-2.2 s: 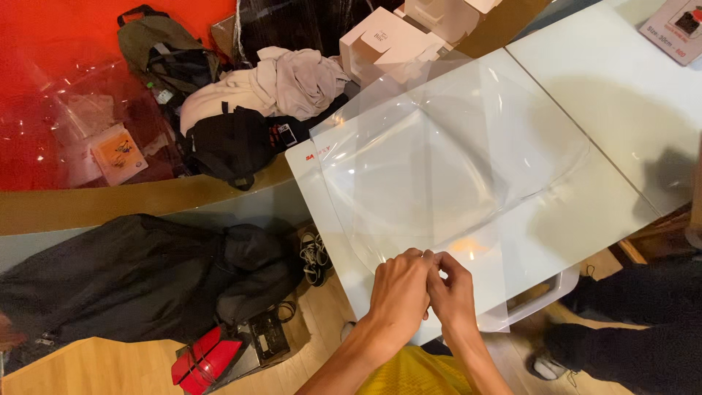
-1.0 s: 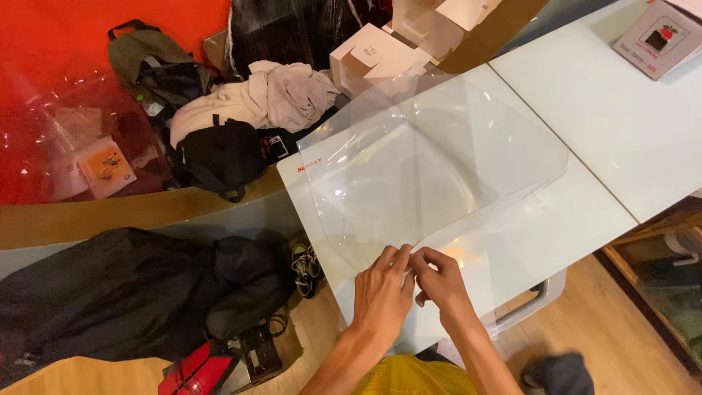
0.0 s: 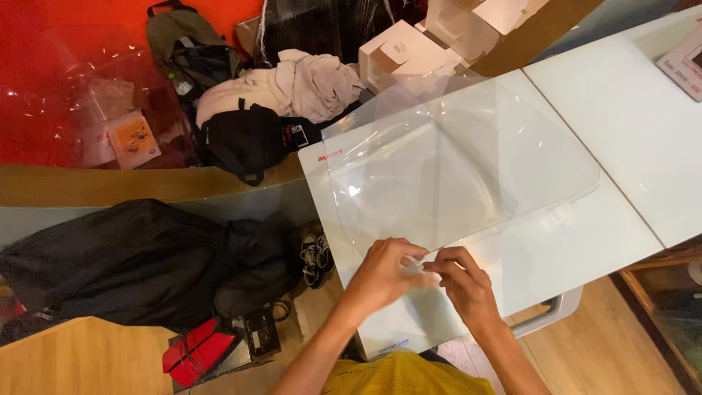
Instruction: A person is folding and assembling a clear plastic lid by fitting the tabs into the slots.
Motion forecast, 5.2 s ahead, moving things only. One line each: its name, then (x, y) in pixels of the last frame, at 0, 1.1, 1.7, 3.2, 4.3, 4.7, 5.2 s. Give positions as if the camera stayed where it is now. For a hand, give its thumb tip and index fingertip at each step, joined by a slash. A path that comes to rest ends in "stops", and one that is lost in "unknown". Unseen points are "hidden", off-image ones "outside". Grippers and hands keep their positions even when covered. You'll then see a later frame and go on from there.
clear plastic lid: (450, 181) (450, 179) (452, 180) (454, 181) (459, 182) (465, 179) (443, 195)
left hand: (433, 277)/(429, 261) (412, 246)/(419, 258) (409, 257)/(422, 272) (396, 291)/(416, 291) (394, 293)/(420, 283) (357, 233)/(395, 217) (471, 262)/(451, 254)
right hand: (446, 270)/(428, 268) (421, 262)/(418, 268) (422, 259)/(420, 267) (605, 171)/(610, 179) (587, 185)/(569, 181) (592, 196)/(582, 176) (574, 234)/(565, 211)

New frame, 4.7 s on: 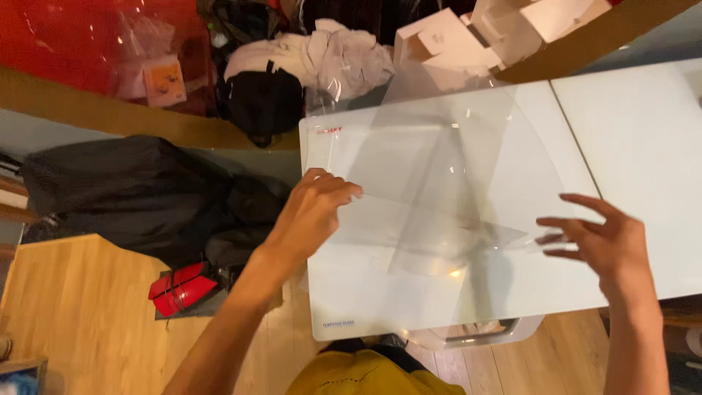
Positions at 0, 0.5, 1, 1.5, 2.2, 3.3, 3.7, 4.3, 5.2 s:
clear plastic lid: (433, 176) (413, 188) (407, 193) (394, 191) stops
left hand: (317, 205)/(355, 198) (422, 258)/(407, 248) (408, 211)/(396, 219) (410, 220)/(402, 230) (417, 248)/(419, 258) (401, 256)/(412, 259) (400, 259)/(412, 260) (397, 257)/(431, 257) (409, 260)/(417, 258)
right hand: (558, 220)/(558, 198) (524, 253)/(526, 230) (503, 277)/(503, 271) (461, 269)/(444, 266) (438, 264)/(438, 276) (435, 265)/(440, 276) (447, 268)/(438, 267) (445, 270)/(432, 263) (432, 257)/(429, 265)

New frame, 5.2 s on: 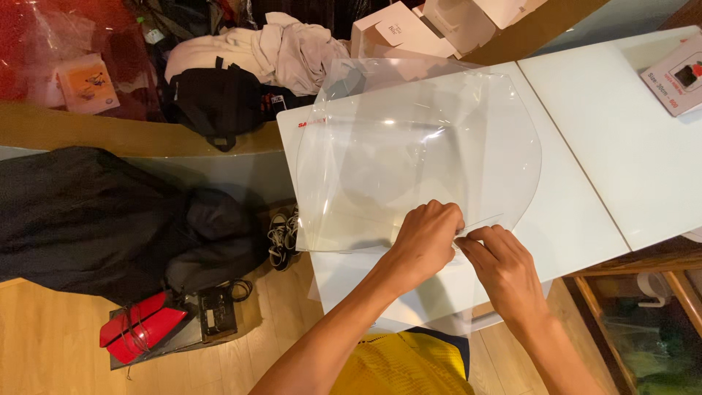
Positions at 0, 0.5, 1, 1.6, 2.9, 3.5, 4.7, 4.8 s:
clear plastic lid: (417, 176) (411, 170) (412, 171) (413, 171) (417, 173) (414, 177) (430, 163) (448, 135)
left hand: (435, 247)/(444, 244) (433, 228)/(459, 220) (443, 228)/(458, 226) (425, 235)/(458, 222) (428, 235)/(430, 245) (441, 238)/(446, 246) (535, 120)/(507, 143) (567, 77)/(559, 80)
right hand: (466, 239)/(463, 248) (468, 235)/(468, 224) (467, 240)/(468, 223) (468, 234)/(468, 220) (471, 225)/(464, 225) (474, 226)/(479, 216) (437, 259)/(410, 261) (440, 255)/(398, 259)

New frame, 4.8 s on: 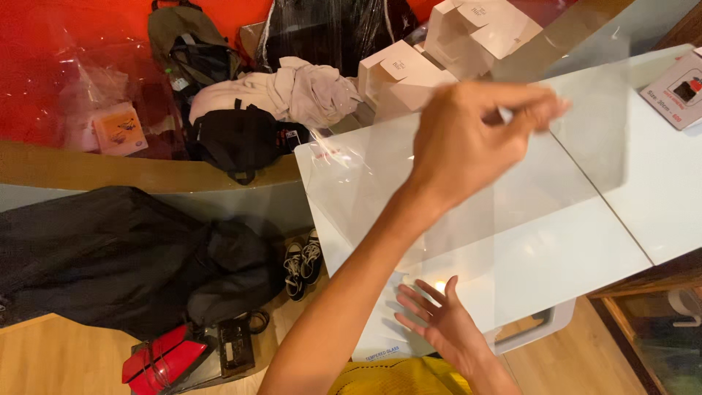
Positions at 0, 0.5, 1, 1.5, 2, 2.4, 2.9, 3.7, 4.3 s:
clear plastic lid: (455, 159) (419, 159) (409, 178) (461, 198) (449, 192) (441, 191) (441, 189) (445, 187) (447, 189)
left hand: (556, 105)/(550, 107) (334, 138)/(347, 132) (346, 235)/(347, 235) (380, 265)/(388, 268) (358, 260)/(326, 206) (371, 265)/(333, 208) (354, 259)/(340, 219) (352, 267)/(348, 252) (357, 267)/(350, 254)
right hand: (456, 274)/(416, 281) (538, 236)/(506, 215) (533, 235)/(510, 218) (563, 240)/(584, 217) (545, 250)/(559, 223) (539, 242)/(547, 214) (538, 238)/(546, 211) (350, 249)/(332, 227) (352, 258)/(357, 208)

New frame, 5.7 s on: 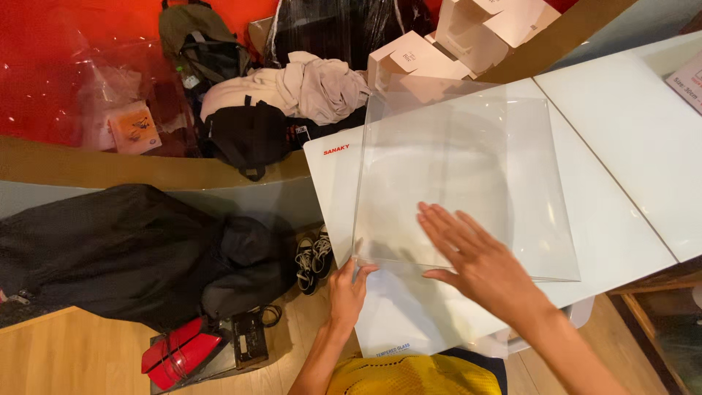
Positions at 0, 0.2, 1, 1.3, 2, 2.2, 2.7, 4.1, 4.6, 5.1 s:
clear plastic lid: (458, 184) (458, 184) (453, 181) (453, 182) (455, 182) (462, 184) (453, 198) (448, 203) (453, 204) (450, 197)
left hand: (368, 266)/(367, 255) (368, 268)/(361, 245) (368, 267)/(371, 262) (368, 267)/(369, 265) (364, 247)/(364, 226) (364, 228)/(357, 204) (329, 193)/(326, 179) (329, 245)/(336, 213) (352, 279)/(353, 263) (353, 275)/(361, 273)
right hand: (422, 274)/(417, 217) (434, 269)/(432, 218) (492, 279)/(494, 210) (493, 278)/(493, 212) (530, 231)/(547, 206) (533, 234)/(555, 216) (546, 258)/(574, 243) (449, 291)/(467, 249) (360, 271)/(354, 228) (401, 285)/(403, 228)

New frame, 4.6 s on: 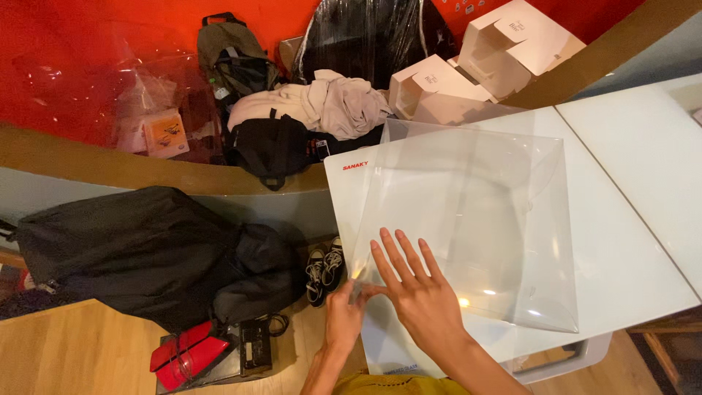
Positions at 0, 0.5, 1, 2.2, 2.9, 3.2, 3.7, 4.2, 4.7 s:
left hand: (365, 293)/(367, 277) (366, 288)/(374, 287) (376, 293)/(370, 298) (370, 288)/(375, 287) (355, 197)/(354, 184) (348, 197)/(348, 188) (384, 153)/(380, 145) (381, 305)/(372, 250) (385, 292)/(377, 258)
right hand: (375, 285)/(372, 242) (415, 302)/(420, 246) (437, 307)/(441, 251) (562, 272)/(569, 258) (467, 354)/(486, 316) (622, 265)/(612, 252) (570, 292)/(589, 277) (578, 279)/(579, 267) (573, 276)/(573, 266)

